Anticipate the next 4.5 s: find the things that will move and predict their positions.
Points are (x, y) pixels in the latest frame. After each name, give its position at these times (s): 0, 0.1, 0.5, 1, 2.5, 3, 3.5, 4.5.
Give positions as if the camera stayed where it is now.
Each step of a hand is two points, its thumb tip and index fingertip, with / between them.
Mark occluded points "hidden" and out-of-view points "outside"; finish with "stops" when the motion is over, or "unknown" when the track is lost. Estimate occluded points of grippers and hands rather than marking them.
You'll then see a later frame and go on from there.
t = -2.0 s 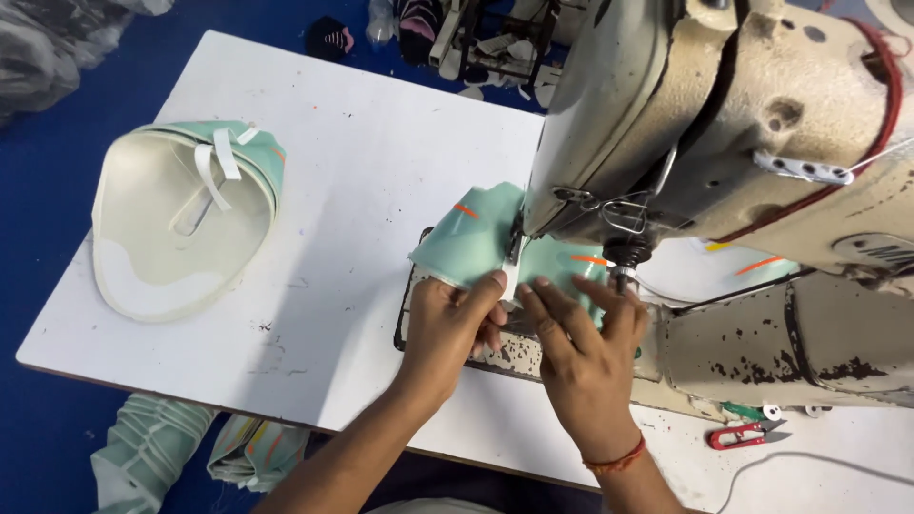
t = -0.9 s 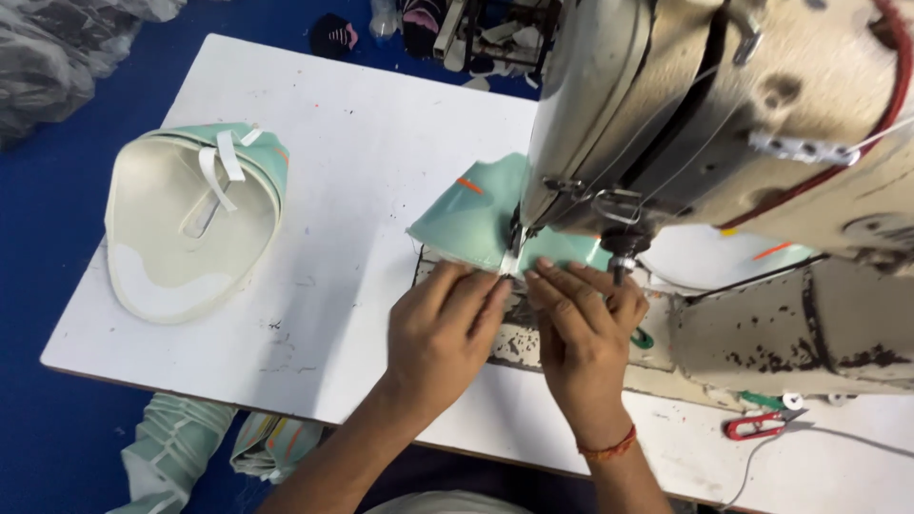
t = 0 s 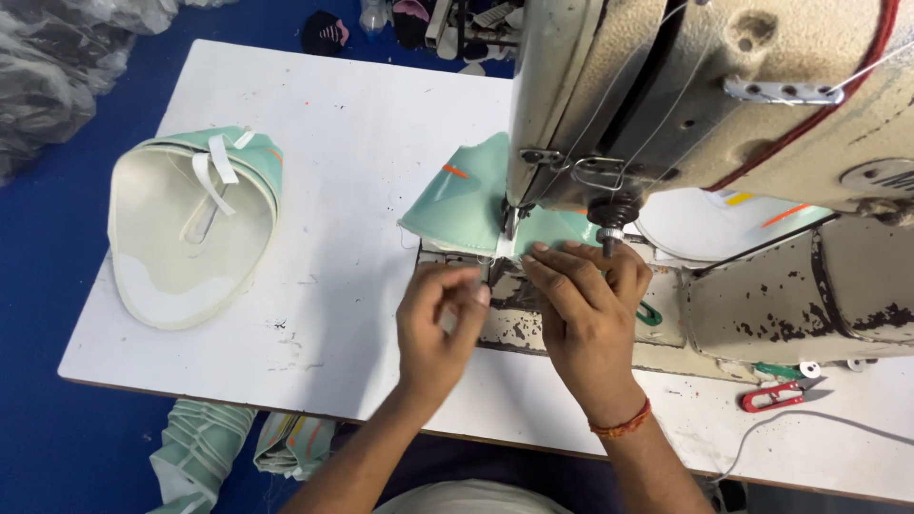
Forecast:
mint green shoe upper with white tape: (488, 207) (487, 202) (483, 195) (480, 181) (491, 199) (473, 209) stops
mint green shoe upper with white tape: (191, 231) (191, 231) (191, 231) (191, 231) (191, 231) (190, 229) (164, 296) (434, 406)
stack of mint green shoe uppers: (204, 223) (204, 223) (204, 223) (204, 223) (204, 223) (204, 223) (215, 270) (224, 294)
left hand: (485, 288)/(490, 271) (481, 261)/(489, 258) (499, 233)/(504, 248) (493, 219)/(501, 236) (489, 229)/(492, 256) (272, 261)/(214, 227) (264, 350)/(197, 258) (450, 460)/(452, 422)
right hand: (534, 277)/(526, 258) (536, 277)/(525, 256) (552, 287)/(519, 247) (555, 278)/(527, 234) unknown

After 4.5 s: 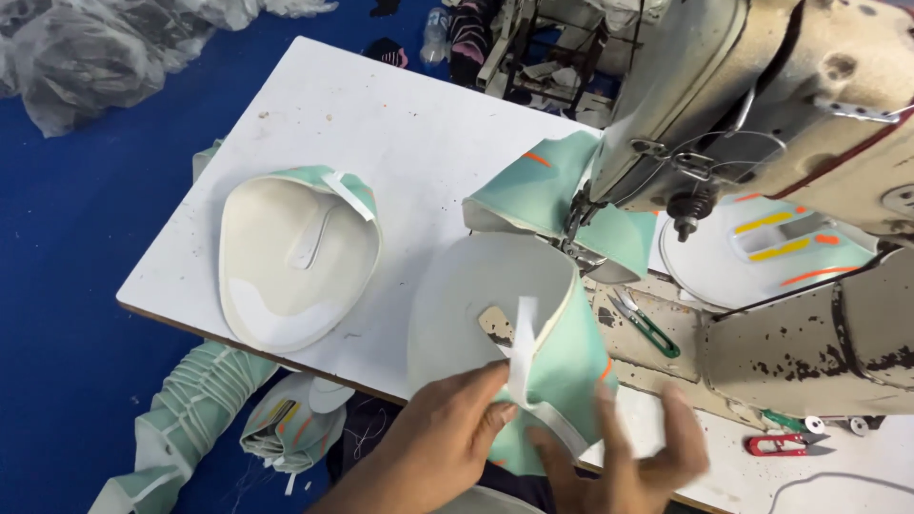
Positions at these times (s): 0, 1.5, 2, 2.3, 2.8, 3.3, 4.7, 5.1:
mint green shoe upper with white tape: (511, 350) (498, 382) (495, 380) (493, 397) (499, 400) (489, 393) (501, 383) (502, 379)
green thread snips: (647, 324) (647, 324) (647, 324) (647, 324) (647, 324) (618, 320) (574, 436) (542, 438)
left hand: (508, 409)/(510, 379) (487, 368)/(479, 373) (502, 458)/(527, 388) (529, 457)/(526, 427) (527, 448)/(533, 383) (526, 444)/(546, 417) (482, 352)/(471, 329) (502, 409)/(502, 404)

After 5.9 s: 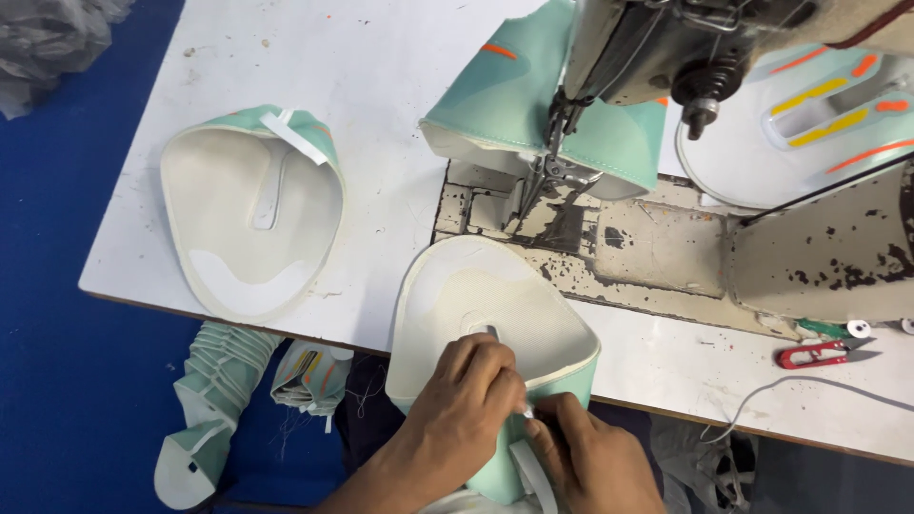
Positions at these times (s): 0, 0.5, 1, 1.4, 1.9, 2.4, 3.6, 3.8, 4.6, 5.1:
mint green shoe upper with white tape: (494, 360) (493, 354) (503, 376) (494, 391) (517, 421) (524, 406) (530, 425) (530, 433) (547, 305) (538, 226)
green thread snips: (540, 420) (676, 316) (685, 312) stops
left hand: (510, 400)/(511, 396) (488, 412)/(473, 363) (526, 404)/(512, 389) (522, 424)/(514, 413) (520, 487)/(528, 463) (522, 482)/(529, 467) outside/(523, 490) outside/(525, 502) (533, 249)/(529, 248) (530, 175)/(522, 184)
right hand: (535, 432)/(551, 404) (652, 367)/(679, 326) (600, 510)/(596, 498) (589, 484)/(576, 462) (539, 471)/(572, 480) (551, 477)/(578, 412) (571, 487)/(589, 474) (569, 489)/(592, 476) (575, 254)/(615, 227) (561, 176)/(582, 184)

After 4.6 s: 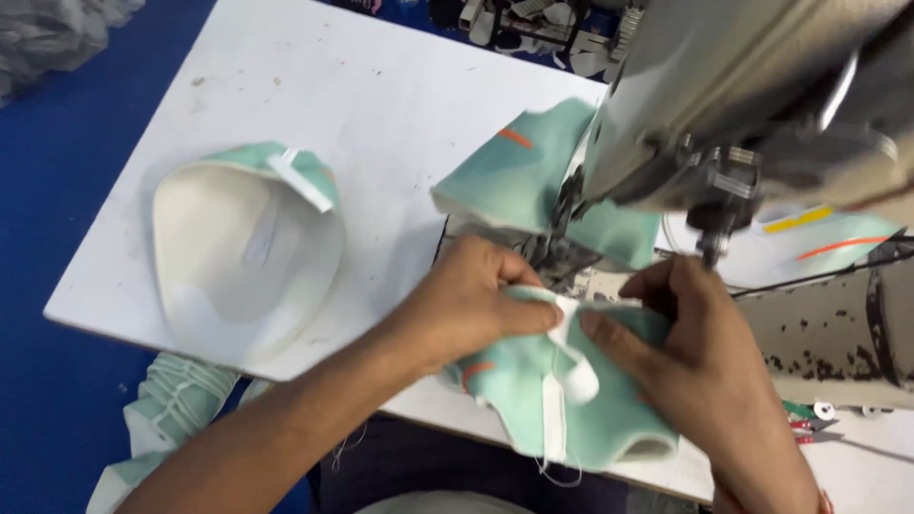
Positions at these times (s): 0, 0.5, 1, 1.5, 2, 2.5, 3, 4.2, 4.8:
mint green shoe upper with white tape: (564, 378) (555, 301) (566, 295) (566, 294) (570, 293) (574, 298) (561, 289) (559, 278) (538, 264)
left hand: (553, 321)/(547, 316) (552, 245)/(542, 250) (559, 236)/(547, 243) (563, 246)/(556, 241) (558, 247)/(558, 238) (569, 251)/(565, 237) (565, 238)/(569, 217) (488, 289)/(515, 224) (478, 326)/(476, 322)
right hand: (591, 327)/(629, 303) (580, 248)/(597, 255) (587, 233)/(612, 241) (594, 230)/(599, 234) (767, 252)/(809, 237) outside (635, 220)/(631, 202) (633, 303)/(615, 246) (608, 313)/(582, 275)

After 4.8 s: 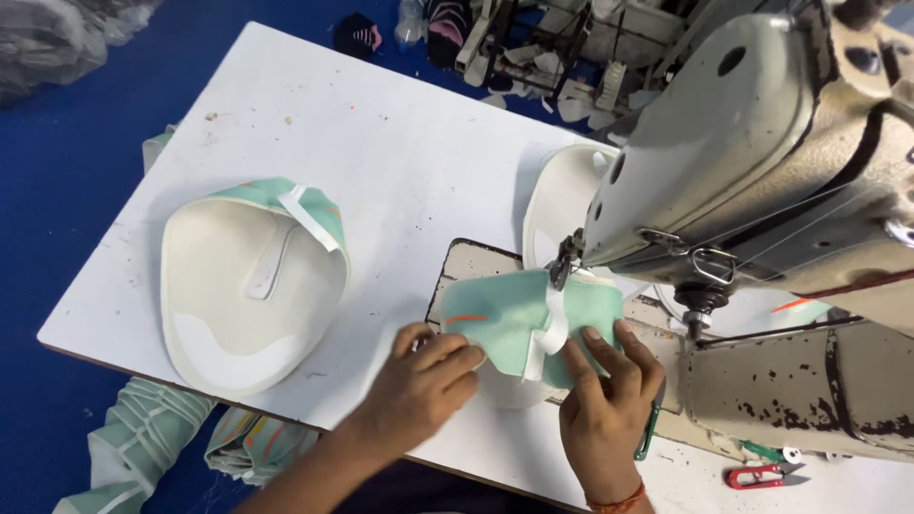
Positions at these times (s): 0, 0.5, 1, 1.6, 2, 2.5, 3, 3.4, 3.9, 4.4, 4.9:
mint green shoe upper with white tape: (531, 326) (530, 330) (528, 330) (512, 325) (516, 321) (527, 317) (530, 320) (534, 320) (536, 323) (534, 323) (530, 287)
left hand: (472, 384)/(470, 380) (524, 419)/(534, 380) (507, 345)/(510, 355) (532, 357)/(535, 359) (521, 360)/(530, 358) (532, 365)/(540, 365) (512, 367)/(528, 372) (525, 349)/(533, 360) (520, 344)/(534, 370) (540, 343)/(542, 361) (531, 308)/(535, 331)
right hand: (594, 375)/(572, 339) (584, 370)/(568, 340) (588, 376)/(568, 346) (557, 381)/(570, 352) (558, 374)/(542, 378) (565, 379)/(547, 368) (546, 381)/(531, 375) (541, 385)/(529, 378) (545, 404)/(528, 379) (541, 406)/(534, 382) (550, 345)/(574, 284)

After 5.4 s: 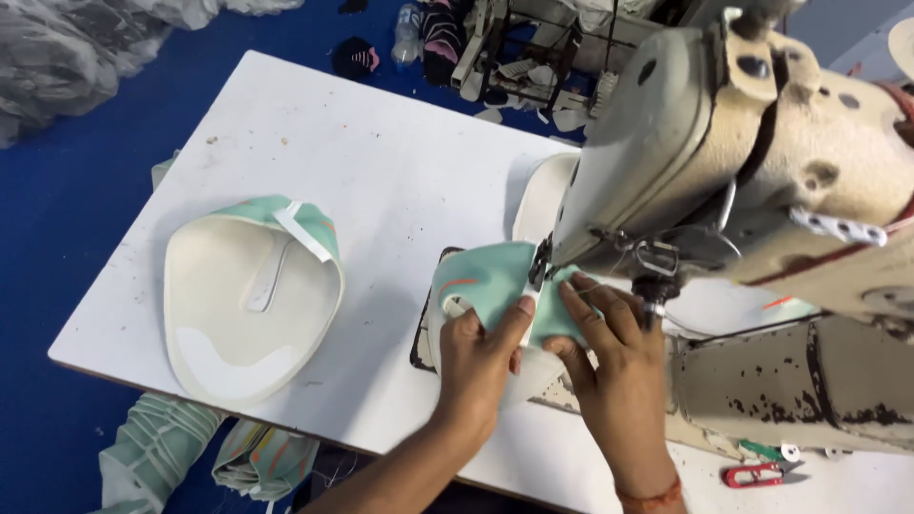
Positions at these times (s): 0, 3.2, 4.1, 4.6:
mint green shoe upper with white tape: (511, 297) (516, 342) (530, 315) (526, 300)
left hand: (527, 306)/(528, 333) (547, 262)/(540, 274) (537, 298)/(541, 288) (539, 277)/(543, 272)
right hand: (542, 343)/(563, 289) outside (524, 352)/(587, 286) (532, 329)/(585, 277)

